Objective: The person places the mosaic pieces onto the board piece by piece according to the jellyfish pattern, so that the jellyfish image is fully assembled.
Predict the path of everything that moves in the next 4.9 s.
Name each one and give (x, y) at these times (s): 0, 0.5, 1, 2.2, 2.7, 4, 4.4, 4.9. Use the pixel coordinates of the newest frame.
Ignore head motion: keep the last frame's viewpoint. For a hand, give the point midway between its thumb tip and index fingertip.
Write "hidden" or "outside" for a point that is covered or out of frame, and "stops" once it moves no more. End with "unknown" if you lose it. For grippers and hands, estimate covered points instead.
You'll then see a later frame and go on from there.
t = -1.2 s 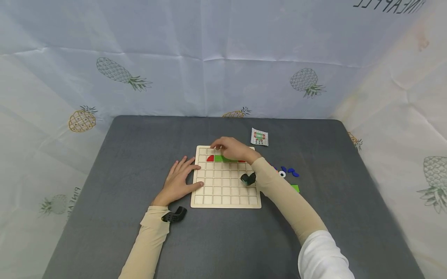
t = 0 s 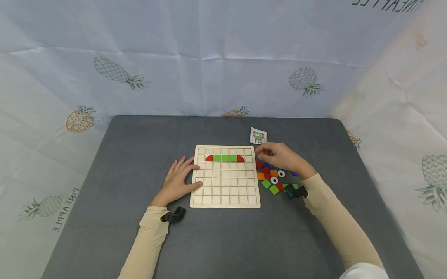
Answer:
orange square tile: (261, 176) (261, 176) (260, 176) (256, 157) (242, 162) (241, 166) stops
right hand: (258, 156) (262, 168) (262, 176) (258, 160) (243, 162) (242, 165) (250, 161) (270, 157)

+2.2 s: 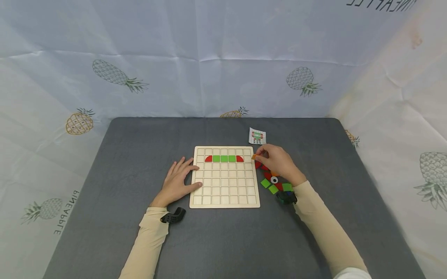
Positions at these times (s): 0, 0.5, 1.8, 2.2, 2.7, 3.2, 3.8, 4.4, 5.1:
orange square tile: (254, 157) (241, 162) (240, 166) stops
red quarter-circle tile: (265, 168) (265, 168) (265, 168) (265, 168) (265, 168) (265, 168) (265, 166) (265, 165) (257, 164)
right hand: (256, 160) (242, 162) (240, 165) (249, 161) (269, 157) (269, 163) (266, 169) (266, 167) (257, 165)

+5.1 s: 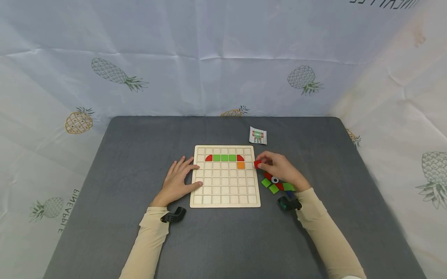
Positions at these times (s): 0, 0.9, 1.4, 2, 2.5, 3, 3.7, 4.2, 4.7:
red quarter-circle tile: (258, 164) (243, 173) stops
right hand: (258, 165) (245, 172) (242, 173) (242, 172) (246, 163) (268, 160) (282, 167) (285, 173) (284, 175)

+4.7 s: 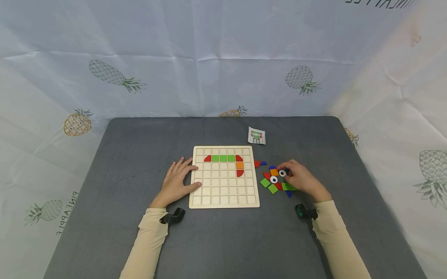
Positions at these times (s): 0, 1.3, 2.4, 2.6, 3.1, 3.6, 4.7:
round white eye tile: (282, 173) (259, 156) (234, 161) (232, 163) stops
right hand: (283, 175) (258, 159) (232, 163) (230, 165) stops

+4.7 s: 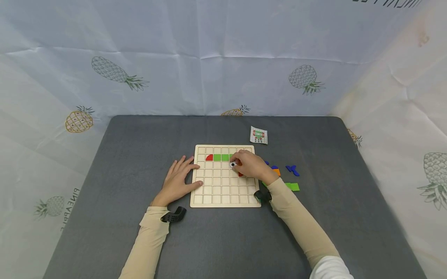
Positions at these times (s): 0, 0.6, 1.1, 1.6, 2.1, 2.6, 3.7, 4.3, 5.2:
round white eye tile: (276, 180) (276, 180) (276, 180) (276, 180) (276, 180) (276, 179) (273, 176) (260, 163) (228, 156)
right hand: (231, 167) (241, 159) (260, 159) (270, 167) (275, 175) (276, 180) (273, 177) (261, 163) (229, 154)

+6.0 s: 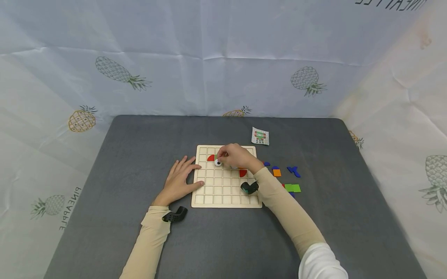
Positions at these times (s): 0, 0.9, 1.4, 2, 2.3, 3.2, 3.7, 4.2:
right hand: (217, 161) (217, 164) (219, 156) (245, 152) (256, 153) (277, 169) (276, 174) (275, 173)

